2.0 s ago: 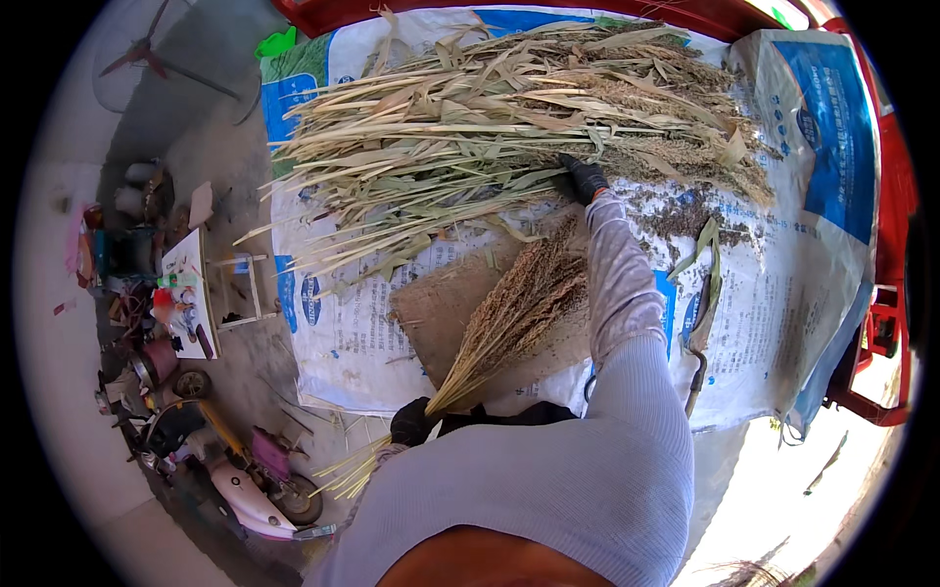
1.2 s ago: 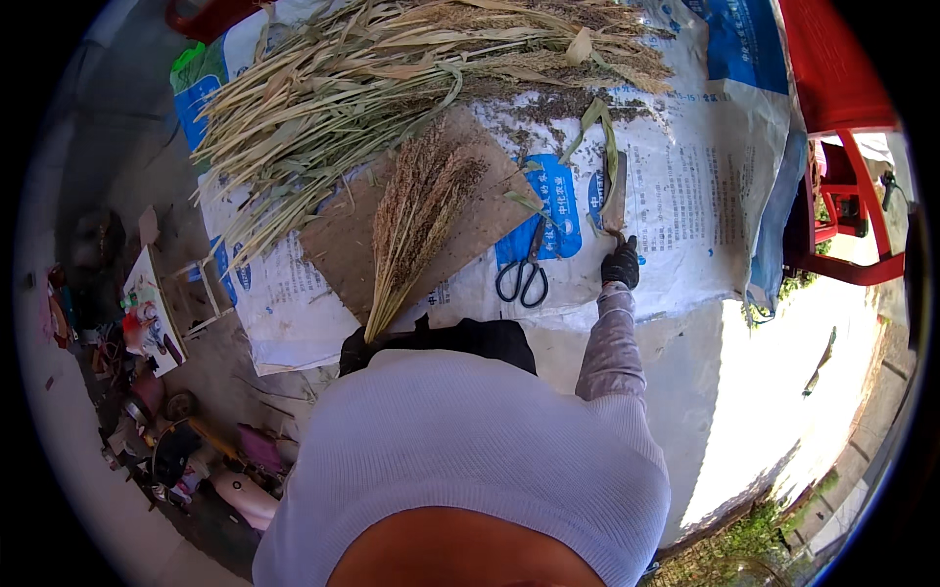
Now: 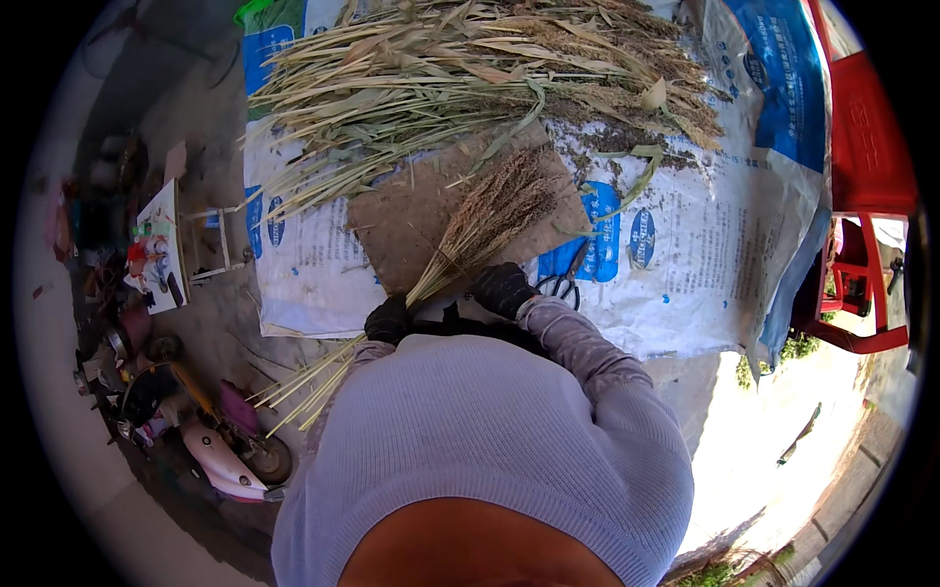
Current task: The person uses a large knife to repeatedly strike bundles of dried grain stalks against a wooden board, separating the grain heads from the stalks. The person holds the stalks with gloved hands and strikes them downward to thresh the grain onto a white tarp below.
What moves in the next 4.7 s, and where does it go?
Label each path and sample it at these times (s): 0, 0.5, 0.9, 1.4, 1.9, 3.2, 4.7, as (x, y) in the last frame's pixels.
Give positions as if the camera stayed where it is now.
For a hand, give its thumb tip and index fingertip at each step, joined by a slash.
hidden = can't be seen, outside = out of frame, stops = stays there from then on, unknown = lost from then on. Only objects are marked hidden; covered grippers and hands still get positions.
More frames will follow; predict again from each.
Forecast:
bundle of sorghum stalks: (448, 258) (417, 261) (422, 264) (453, 252) (434, 262) (413, 266) (420, 264)
large knife with wooden handle: (492, 291) (566, 195) (466, 268) (496, 290) (530, 200) (464, 280) (572, 186)
left hand: (421, 309)/(410, 303) (387, 304)/(374, 300) (376, 302)/(377, 279) (433, 319)/(423, 313) (406, 307)/(403, 304) (382, 288)/(379, 286) (392, 297)/(388, 289)
right hand: (485, 281)/(491, 280) (567, 215)/(576, 218) (479, 276)/(491, 275) (481, 288)/(489, 285) (532, 218)/(545, 224) (454, 281)/(466, 278) (563, 202)/(570, 215)

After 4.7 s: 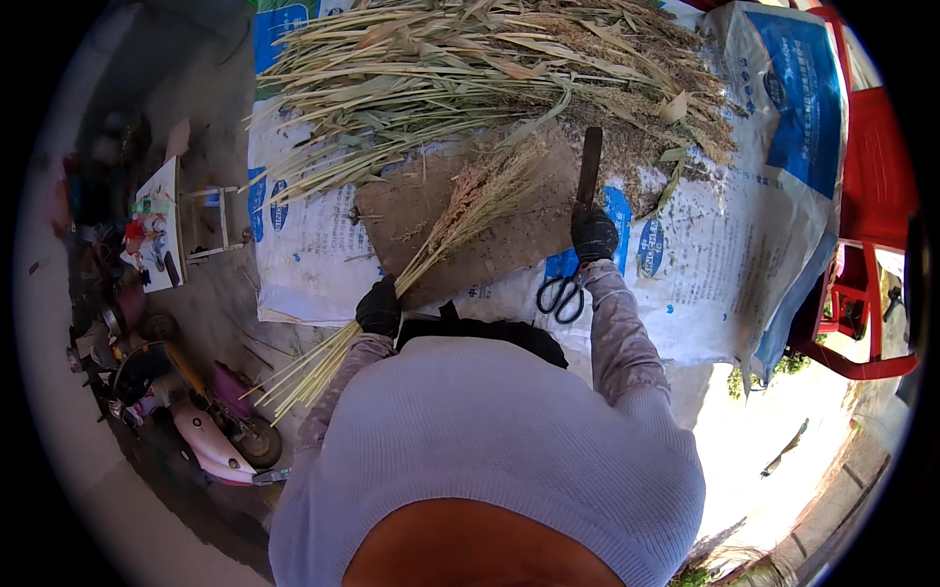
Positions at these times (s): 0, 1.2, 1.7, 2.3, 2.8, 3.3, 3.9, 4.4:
bundle of sorghum stalks: (426, 258) (442, 259) (439, 258) (428, 257) (428, 258) (428, 250) (460, 250) (459, 238)
large knife with wooden handle: (586, 191) (584, 191) (558, 203) (501, 227) (494, 222) (576, 202) (514, 259) (497, 267)
left hand: (396, 290)/(392, 281) (422, 292)/(414, 291) (412, 287)/(405, 285) (405, 276)/(406, 266) (405, 275)/(403, 266) (400, 268)/(399, 259) (447, 296)/(447, 302) (445, 290)/(439, 288)
right hand: (576, 206)/(581, 220) (571, 208)/(576, 214) (555, 218)/(561, 223) (508, 251)/(514, 255) (498, 243)/(507, 245) (569, 219)/(580, 229) (520, 282)/(526, 281) (502, 286)/(508, 282)

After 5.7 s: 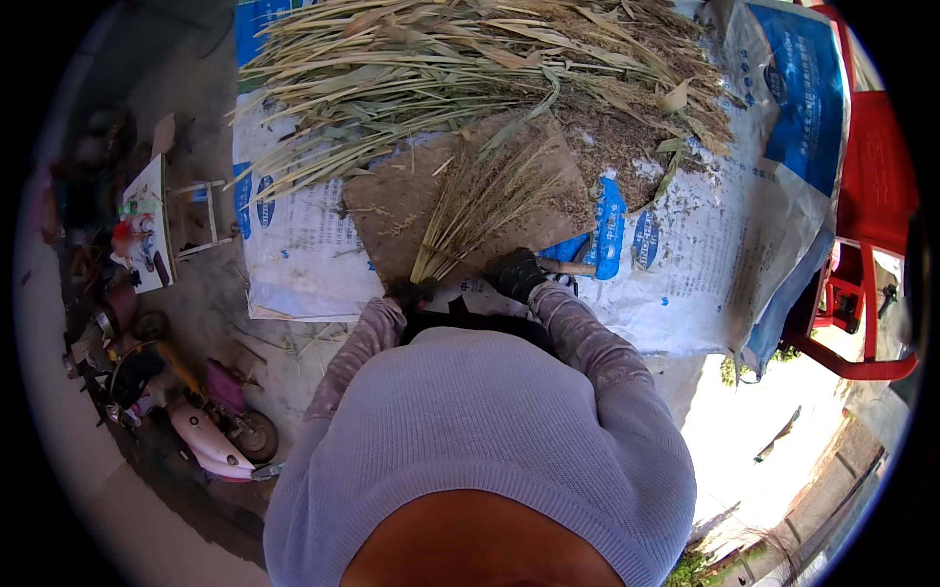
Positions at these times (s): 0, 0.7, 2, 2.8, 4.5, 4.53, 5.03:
bundle of sorghum stalks: (452, 235) (449, 238) (456, 241) (452, 238) (446, 240) (450, 243) (429, 249)
large knife with wooden handle: (507, 270) (468, 242) (493, 235) (571, 184) (486, 236) (486, 237) (455, 250)
left hand: (433, 281)/(426, 297) (409, 274)/(406, 261) (428, 264)/(428, 290) (426, 272)/(419, 278) (416, 281)/(411, 275) (421, 287)/(417, 281) (405, 273)/(398, 267)
right hand: (492, 267)/(498, 265) (478, 259)/(489, 259) (499, 248)/(508, 246) (567, 197)/(574, 206) (490, 254)/(497, 255) (492, 256)/(498, 257) (475, 268)/(484, 267)

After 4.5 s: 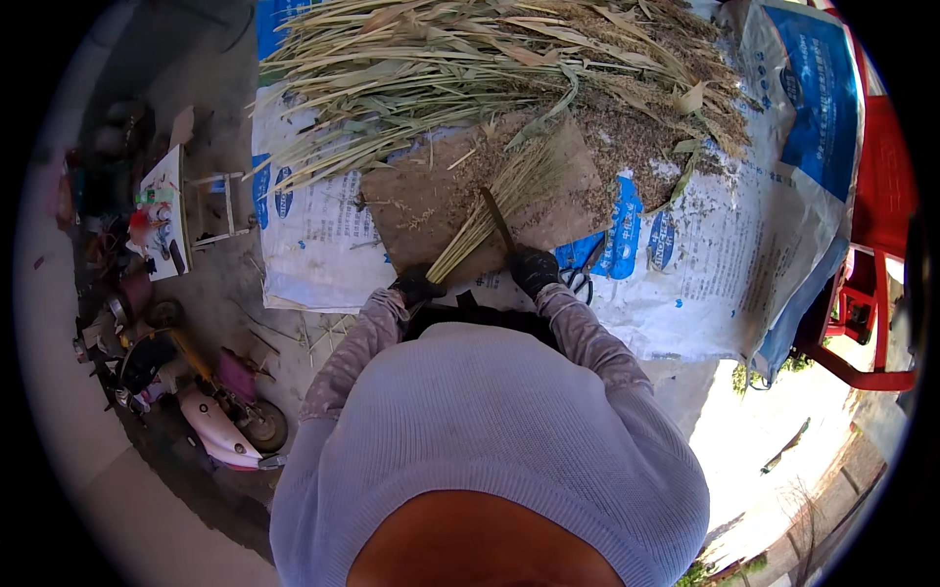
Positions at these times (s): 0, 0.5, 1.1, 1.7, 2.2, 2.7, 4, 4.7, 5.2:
bundle of sorghum stalks: (467, 239) (446, 244) (453, 239) (436, 244) (454, 237) (457, 239) (458, 235) (485, 223) (489, 235)
large knife with wooden handle: (504, 235) (473, 246) (486, 238) (516, 220) (571, 204) (597, 196) (532, 239) (583, 246) (585, 248)
left hand: (437, 282)/(433, 276) (421, 268)/(415, 262) (422, 273)/(412, 267) (399, 265)/(397, 256) (430, 244)/(427, 239) (427, 254)/(432, 236) (424, 250)/(426, 235) (460, 298)/(461, 293) (457, 292)/(465, 291)
right hand: (509, 254)/(515, 254) (491, 265)/(500, 264) (497, 256)/(505, 255) (523, 239)/(531, 240) (564, 226)/(570, 233) (580, 210)/(586, 220) (541, 253)/(548, 251) (575, 258)/(580, 269) (577, 261)/(581, 270)

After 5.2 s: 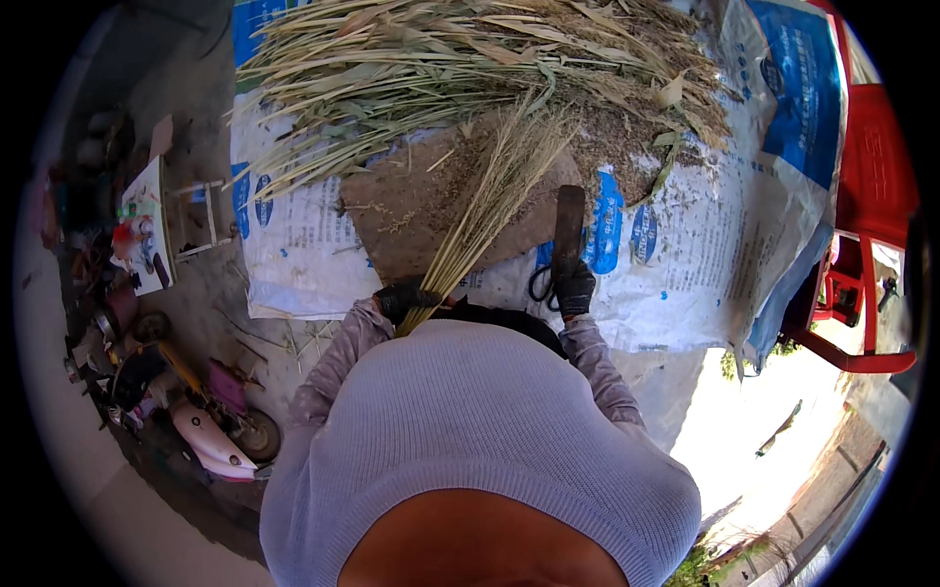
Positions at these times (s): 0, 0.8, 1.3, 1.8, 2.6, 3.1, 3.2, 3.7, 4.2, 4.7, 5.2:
large knife with wooden handle: (567, 244) (500, 260) (521, 262) (521, 263) (511, 281) (523, 273) (510, 276) (507, 268) (505, 265) (503, 261) (506, 232)
left hand: (440, 294)/(448, 292) (449, 287)/(446, 292) (448, 292)/(450, 289) (451, 286)/(446, 294) (447, 272)/(455, 290) (447, 280)/(451, 291) (451, 283)/(451, 290) (447, 278)/(448, 294) (436, 265)/(439, 286) (433, 273)/(425, 290) (428, 279)/(418, 277)
right hand: (559, 257)/(563, 266) (506, 279)/(517, 280) (523, 282)/(534, 287) (526, 286)/(533, 289) (515, 293)/(523, 293) (528, 293)/(537, 296) (518, 293)/(528, 294) (515, 278)/(522, 277) (516, 274)/(526, 271) (515, 257)/(526, 256) (518, 244)/(525, 245)

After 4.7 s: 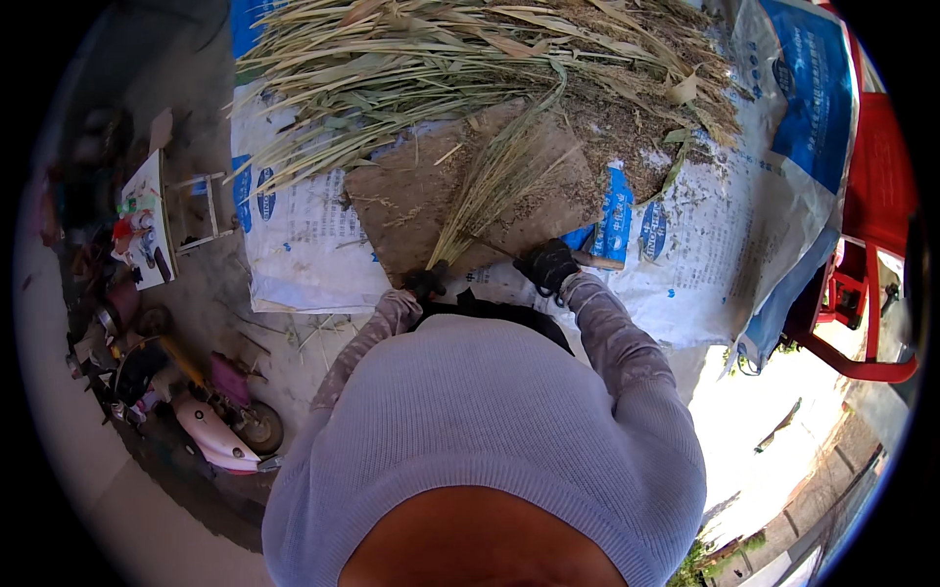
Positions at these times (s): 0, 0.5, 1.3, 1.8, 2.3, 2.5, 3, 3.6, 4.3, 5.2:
bundle of sorghum stalks: (467, 217) (470, 225) (449, 240) (450, 243) (371, 225) (398, 193) (248, 98) (725, 105) (740, 227) (740, 227)
large knife with wooden handle: (511, 257) (514, 227) (588, 195) (552, 195) (537, 179) (531, 190) (532, 210) (532, 210) (532, 210) hidden
left hand: (440, 268)/(431, 284) (435, 274)/(425, 272) (418, 265)/(415, 259) (408, 296)/(400, 291) (379, 311)/(366, 309) (383, 297)/(369, 297) (361, 123)/(372, 132) (445, 258)/(443, 252) (406, 323)/(404, 325) (343, 299)/(347, 302)
right hand: (524, 253)/(534, 251) (527, 240)/(533, 241) (576, 208)/(581, 219) (554, 210)/(559, 213) (534, 194)/(535, 195) (537, 192)/(548, 185) (420, 287)/(443, 197) (712, 242)/(722, 243) (543, 197)/(551, 180) (478, 127)/(479, 123)

